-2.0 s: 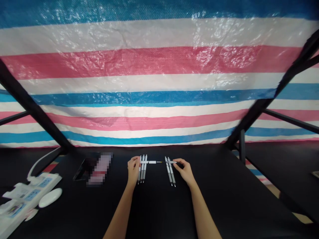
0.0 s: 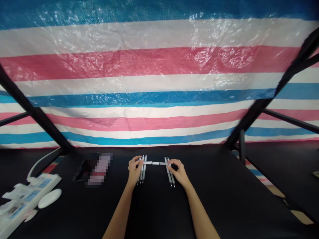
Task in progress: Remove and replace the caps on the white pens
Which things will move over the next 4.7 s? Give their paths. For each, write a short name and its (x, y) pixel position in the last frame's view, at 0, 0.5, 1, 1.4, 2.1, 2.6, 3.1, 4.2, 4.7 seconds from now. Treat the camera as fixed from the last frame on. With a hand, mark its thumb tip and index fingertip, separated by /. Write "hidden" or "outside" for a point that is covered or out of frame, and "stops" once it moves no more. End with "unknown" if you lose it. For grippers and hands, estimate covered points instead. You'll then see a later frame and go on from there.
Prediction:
white pen with grey grip: (156, 163) (155, 164) (155, 163) (155, 164) (155, 164) (155, 164) (156, 165) (156, 168) (160, 174)
left hand: (142, 160)/(145, 164) (143, 160)/(145, 164) (142, 160)/(145, 164) (143, 160)/(145, 164) (142, 159)/(144, 163) (143, 160)/(144, 164) (143, 159)/(144, 165) (154, 154)/(152, 148) (159, 158)/(158, 151)
right hand: (168, 165)/(168, 165) (169, 163)/(167, 166) (168, 164)/(167, 164) (168, 164)/(166, 166) (166, 165)/(166, 166) (167, 164)/(167, 171) (167, 164)/(167, 171) (170, 162)/(168, 166) (173, 159)/(169, 165)

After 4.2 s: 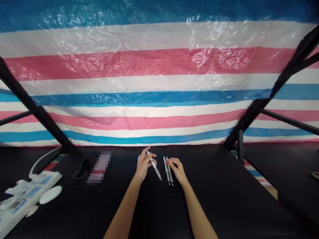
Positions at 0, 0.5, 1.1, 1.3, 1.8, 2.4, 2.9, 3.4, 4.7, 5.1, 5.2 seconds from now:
white pen with grey grip: (155, 166) (158, 172) (156, 175) (155, 175) (156, 174) (154, 174) (154, 175) (154, 170) (143, 166) stops
white pen with grey grip: (170, 171) (170, 171) (170, 171) (170, 171) (170, 171) (170, 171) (170, 171) (170, 171) (169, 168) (169, 164) (171, 163)
left hand: (152, 152)/(150, 147) (157, 156)/(157, 150) (158, 158)/(159, 155) (158, 158)/(159, 156) (159, 159)/(159, 154) (157, 158)/(157, 154) (158, 159)/(158, 156) (155, 157)/(152, 147) unknown
right hand: (168, 160)/(166, 165) (171, 158)/(167, 164) (170, 158)/(167, 164) (170, 158)/(167, 164) (170, 158)/(167, 163) (171, 158)/(167, 164) (171, 158)/(167, 164) (171, 158)/(167, 163) (164, 167)/(165, 169) (169, 159)/(169, 164) (170, 158)/(170, 163)

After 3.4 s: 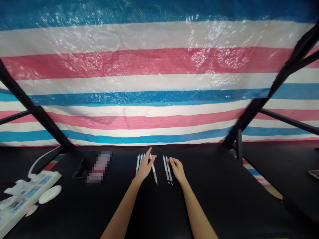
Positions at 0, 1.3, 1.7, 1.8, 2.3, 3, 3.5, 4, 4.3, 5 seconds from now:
white pen with grey grip: (154, 169) (144, 167) stops
white pen with grey grip: (169, 170) (168, 167) (168, 163) (170, 162) (165, 160) (159, 165) (155, 161) stops
right hand: (170, 157)/(167, 163) (163, 166)/(165, 168) (168, 158)/(169, 163) (169, 158)/(169, 163) (166, 159)/(163, 161) (161, 163)/(160, 167) (166, 159)/(164, 163) (163, 164)/(162, 163) (166, 159)/(163, 163) (164, 164)/(165, 154)

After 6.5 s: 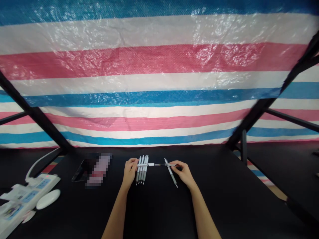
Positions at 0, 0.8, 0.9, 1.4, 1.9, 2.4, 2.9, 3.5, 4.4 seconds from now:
left hand: (137, 160)/(135, 172) (137, 160)/(135, 172) (137, 161)/(135, 172) (142, 162)/(142, 173) (142, 162)/(142, 172) (143, 163)/(143, 171) (143, 163)/(143, 172) (145, 164)/(145, 169) (146, 167)/(147, 164)
right hand: (171, 166)/(169, 164) (171, 166)/(169, 164) (171, 166)/(169, 165) (167, 168)/(165, 166) (167, 168)/(164, 165) (167, 168)/(164, 165) (166, 168)/(164, 165) (167, 167)/(165, 165) (168, 163)/(169, 174)

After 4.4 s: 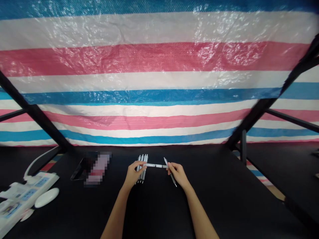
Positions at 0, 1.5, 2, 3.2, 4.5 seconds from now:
left hand: (146, 166)/(146, 163) (144, 163)/(146, 164) (144, 163)/(146, 168) (145, 163)/(147, 163) (154, 159)/(149, 149)
right hand: (168, 162)/(168, 174) (170, 160)/(169, 173) (169, 160)/(167, 172) (169, 160)/(167, 171) (174, 158)/(170, 164)

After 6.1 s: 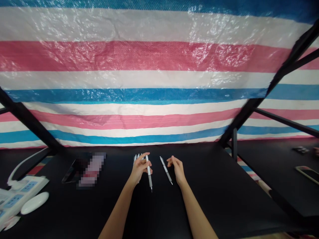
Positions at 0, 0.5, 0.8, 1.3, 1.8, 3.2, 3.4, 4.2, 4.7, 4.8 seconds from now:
white pen with grey grip: (149, 173) (143, 172) (143, 173) (143, 169) stops
white pen with grey grip: (166, 171) (166, 171) (166, 171) (166, 171) (166, 171) (160, 165) (158, 166) (153, 162) stops
left hand: (151, 161)/(150, 152) (144, 158)/(142, 150) (143, 159)/(142, 150) (147, 161)/(146, 156) (145, 164)/(148, 158) (146, 163)/(149, 155) (146, 162)/(149, 158) (140, 159)/(143, 160) stops
right hand: (172, 155)/(167, 161) (173, 155)/(168, 162) (173, 155)/(168, 161) (173, 155)/(168, 162) (172, 155)/(167, 162) (160, 165)/(158, 163) (159, 166)/(156, 165) (163, 163)/(162, 163) (165, 161)/(164, 160) (165, 160)/(164, 159)

